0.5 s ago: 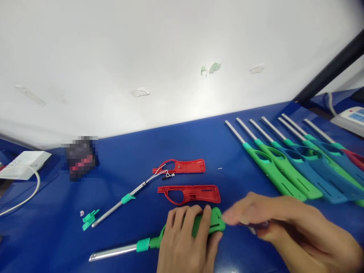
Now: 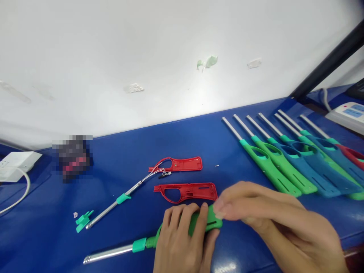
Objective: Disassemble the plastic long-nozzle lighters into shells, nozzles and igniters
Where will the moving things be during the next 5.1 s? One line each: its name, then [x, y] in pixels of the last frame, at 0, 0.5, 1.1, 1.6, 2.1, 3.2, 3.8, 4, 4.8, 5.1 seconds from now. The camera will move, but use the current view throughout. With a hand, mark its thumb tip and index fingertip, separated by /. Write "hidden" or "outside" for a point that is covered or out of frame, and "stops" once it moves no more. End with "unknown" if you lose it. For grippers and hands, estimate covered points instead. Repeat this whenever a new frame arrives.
screwdriver with clear purple and red handle: hidden hidden hidden [235, 210] [231, 207] [234, 202] [238, 206] [239, 198] [247, 188] [266, 197]
right hand: [233, 226]/[217, 216] [223, 223]/[221, 216] [235, 219]/[223, 212] [235, 214]/[238, 215] [236, 209]/[228, 205] [239, 203]/[232, 188] [236, 210]/[262, 224] [247, 200]/[246, 195] [251, 175]/[244, 153] [266, 186]/[270, 174]

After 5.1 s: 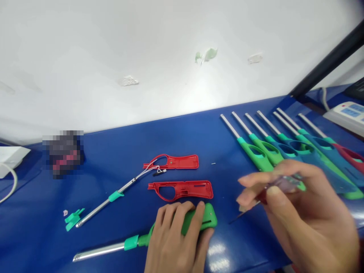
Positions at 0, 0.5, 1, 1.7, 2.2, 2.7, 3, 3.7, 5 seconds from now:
metal nozzle with teal collar and igniter wires: [127, 244] [127, 243] [127, 243] [127, 243] [127, 243] [127, 244] [127, 244] [128, 247] [130, 252]
screwdriver with clear purple and red handle: [262, 197] [240, 198] [240, 198] [238, 201] [229, 212] [237, 218] [237, 216] [280, 208] hidden
left hand: [206, 222]/[205, 205] [206, 224]/[205, 207] [206, 224]/[205, 207] [205, 222]/[205, 207] [206, 224]/[206, 207] [206, 224]/[206, 207] [207, 225]/[206, 206] [209, 227]/[209, 208] [196, 198]/[202, 201]
right hand: [263, 186]/[267, 173] [234, 195]/[246, 185] [238, 196]/[251, 184] [235, 200]/[251, 188] [235, 221]/[236, 205] [238, 221]/[245, 232] [234, 223]/[243, 232] [267, 207]/[264, 195] unknown

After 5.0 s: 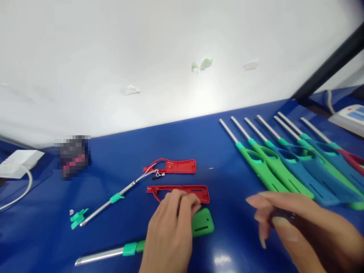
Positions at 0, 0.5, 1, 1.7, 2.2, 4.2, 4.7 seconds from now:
green lighter body shell: [185, 229] [185, 229] [178, 231] [180, 229] [183, 221] [180, 204] [181, 205]
green lighter cover shell: hidden hidden hidden hidden [181, 235] [172, 258] [172, 258]
metal nozzle with teal collar and igniter wires: [125, 250] [125, 250] [107, 253] [105, 247] [113, 242] [123, 227] [124, 224]
screwdriver with clear purple and red handle: hidden [252, 195] [210, 182] stops
clear fuel tank: hidden hidden hidden hidden [197, 231] [196, 211] [194, 196]
left hand: [190, 202]/[196, 205] [150, 202]/[158, 190] [148, 249]/[149, 227] [150, 240]/[152, 229] [149, 238]/[152, 214] [130, 244]/[141, 226] [137, 225]/[147, 210]

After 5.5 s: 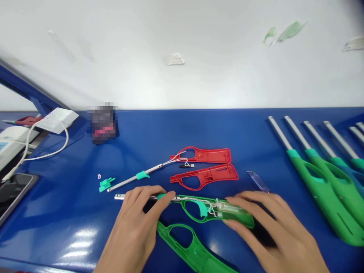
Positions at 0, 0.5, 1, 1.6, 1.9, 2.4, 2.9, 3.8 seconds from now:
metal nozzle with teal collar and igniter wires: [156, 197] [160, 195] [158, 194] [155, 197] [154, 197] [154, 197] [156, 198] [145, 205]
clear fuel tank: [232, 210] hidden hidden [232, 211] [231, 212] [231, 212] [232, 212] [220, 209]
left hand: [154, 203]/[175, 193] [149, 204]/[178, 191] [141, 205]/[177, 189] [206, 213]/[213, 206] [208, 212]/[215, 202] [178, 207]/[206, 198] [195, 210]/[204, 207] [168, 205]/[190, 202]

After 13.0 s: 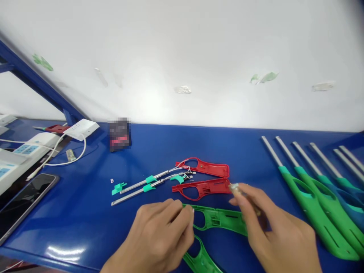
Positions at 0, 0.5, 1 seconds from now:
clear fuel tank: [241, 194] [229, 207] [177, 194]
left hand: [187, 215]/[194, 224] [145, 199]/[153, 190] [101, 189]/[106, 180]
right hand: [244, 199]/[239, 190] [227, 212]/[223, 206] [171, 194]/[168, 192]

